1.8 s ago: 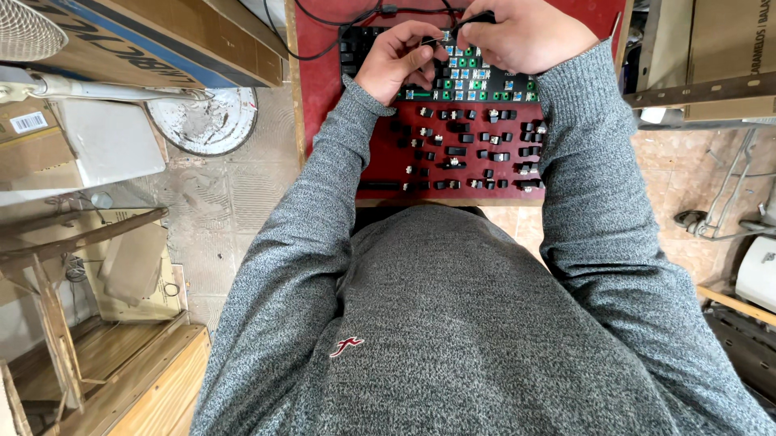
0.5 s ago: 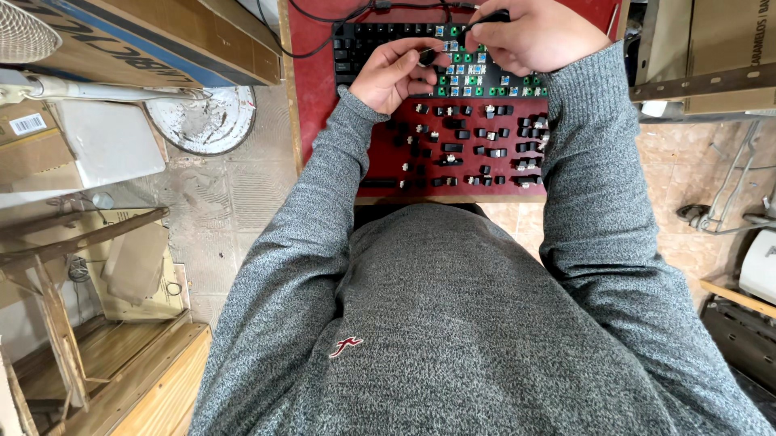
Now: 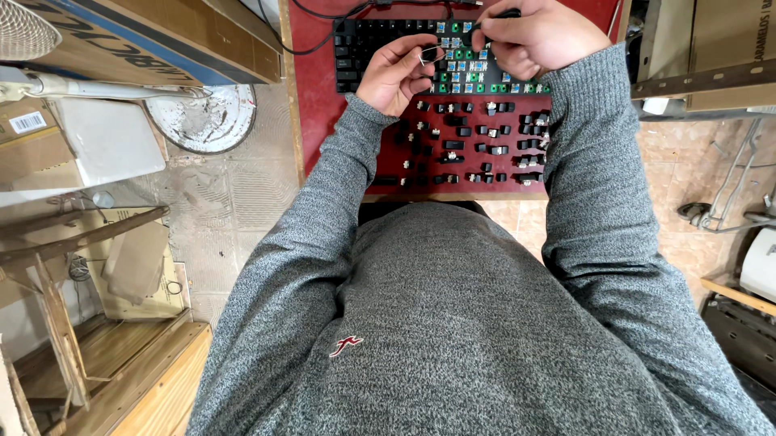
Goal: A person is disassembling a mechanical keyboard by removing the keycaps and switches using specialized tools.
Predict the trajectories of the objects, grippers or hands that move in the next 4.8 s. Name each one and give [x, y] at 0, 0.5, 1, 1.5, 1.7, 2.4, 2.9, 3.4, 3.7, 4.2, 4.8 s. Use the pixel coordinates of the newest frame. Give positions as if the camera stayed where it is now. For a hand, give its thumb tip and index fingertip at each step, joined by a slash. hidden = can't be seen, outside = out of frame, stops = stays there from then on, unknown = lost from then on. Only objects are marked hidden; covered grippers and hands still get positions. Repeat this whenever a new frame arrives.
black-handled wire keycap puller: [484, 22] [488, 20] [513, 17] [505, 33] [504, 40] [511, 48] [515, 48] [519, 48] stops
small black keycap: [428, 55] [426, 56] [389, 66] [376, 109] [376, 124] [381, 137] [377, 137] [381, 140] stops
left hand: [422, 53]/[434, 38] [417, 56]/[427, 39] [394, 73]/[392, 59] [379, 113]/[377, 105] [381, 129]/[378, 119] [383, 143]/[383, 128] [382, 142]/[378, 134] [385, 145]/[384, 134] [387, 142]/[386, 132] [386, 145]/[388, 134] [389, 146]/[390, 137]
right hand: [478, 26]/[480, 52] [488, 12]/[486, 43] [506, 16]/[501, 43] [497, 35]/[493, 60] [496, 39]/[492, 64] [501, 46]/[499, 71] [505, 48]/[503, 72] [509, 48]/[505, 72] [509, 49]/[504, 73] [510, 51]/[506, 75] [510, 55]/[507, 77]

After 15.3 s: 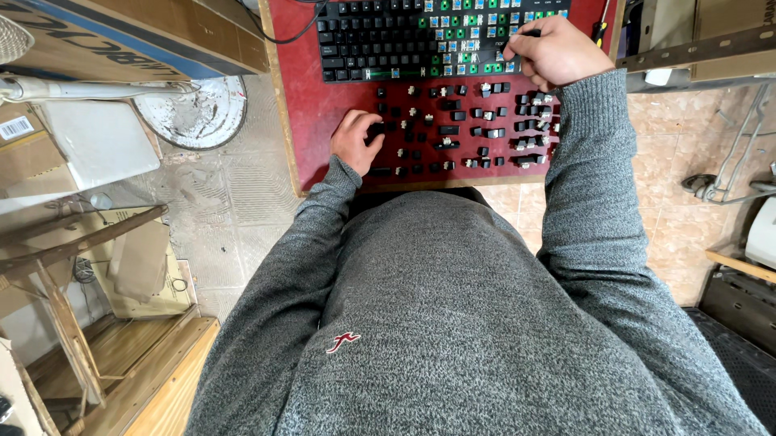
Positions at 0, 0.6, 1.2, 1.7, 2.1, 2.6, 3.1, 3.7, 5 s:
black-handled wire keycap puller: [521, 36] [521, 36] [522, 42] [485, 87] [468, 97] [461, 94] [460, 94] [451, 99] [427, 109]
left hand: [383, 135]/[381, 120] [382, 135]/[381, 119] [381, 129]/[378, 117] [372, 123]/[374, 114] [374, 124]/[375, 114] [366, 118]/[372, 111] [365, 117]/[372, 112] [362, 118]/[370, 100] [367, 120]/[380, 94]
right hand: [510, 38]/[507, 63] [510, 40]/[507, 64] [512, 44]/[508, 68] [487, 94]/[484, 102] [467, 102]/[463, 107] [459, 100]/[458, 103] [460, 99]/[460, 103] [451, 104]/[450, 107] [430, 113]/[428, 116]

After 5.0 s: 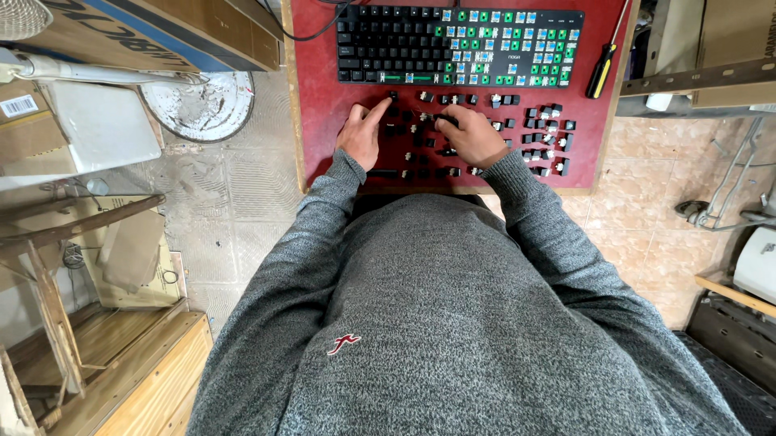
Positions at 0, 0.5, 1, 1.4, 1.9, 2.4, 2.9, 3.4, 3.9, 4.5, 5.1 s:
black-handled wire keycap puller: [436, 116] [440, 113] [466, 104] stops
left hand: [376, 123]/[391, 98] [376, 125]/[394, 108] [385, 127]/[407, 117] [384, 129]/[406, 119] [385, 128]/[406, 118] [386, 130]/[406, 119] [387, 130]/[406, 119] [386, 130]/[407, 119] [379, 122]/[394, 101] stops
right hand: [439, 120]/[437, 123] [443, 120]/[442, 122] [467, 109]/[460, 113] [468, 113]/[462, 116] stops

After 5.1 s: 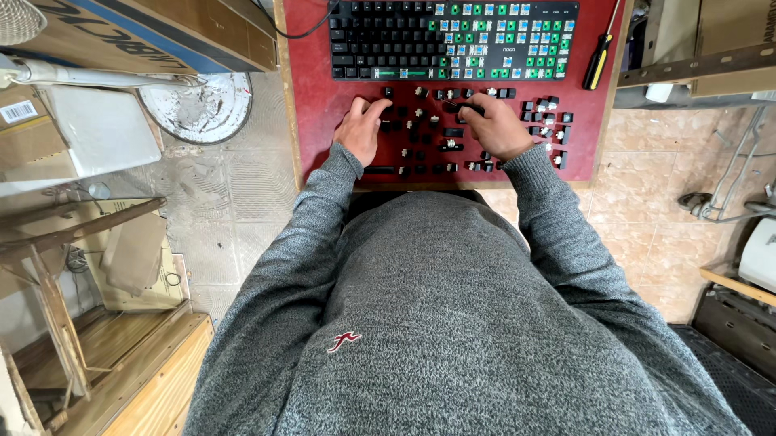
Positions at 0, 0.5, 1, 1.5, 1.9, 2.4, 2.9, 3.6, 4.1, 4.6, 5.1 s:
black-handled wire keycap puller: [461, 104] [463, 104] [462, 105] [462, 107] [461, 106] [460, 106] [461, 105] [497, 90] stops
right hand: [464, 111]/[459, 116] [465, 111]/[460, 116] [465, 111]/[461, 116] [465, 112]/[460, 117] [464, 113]/[459, 119] [464, 114]/[459, 119] [464, 113]/[459, 117] [501, 93]/[494, 103] stops

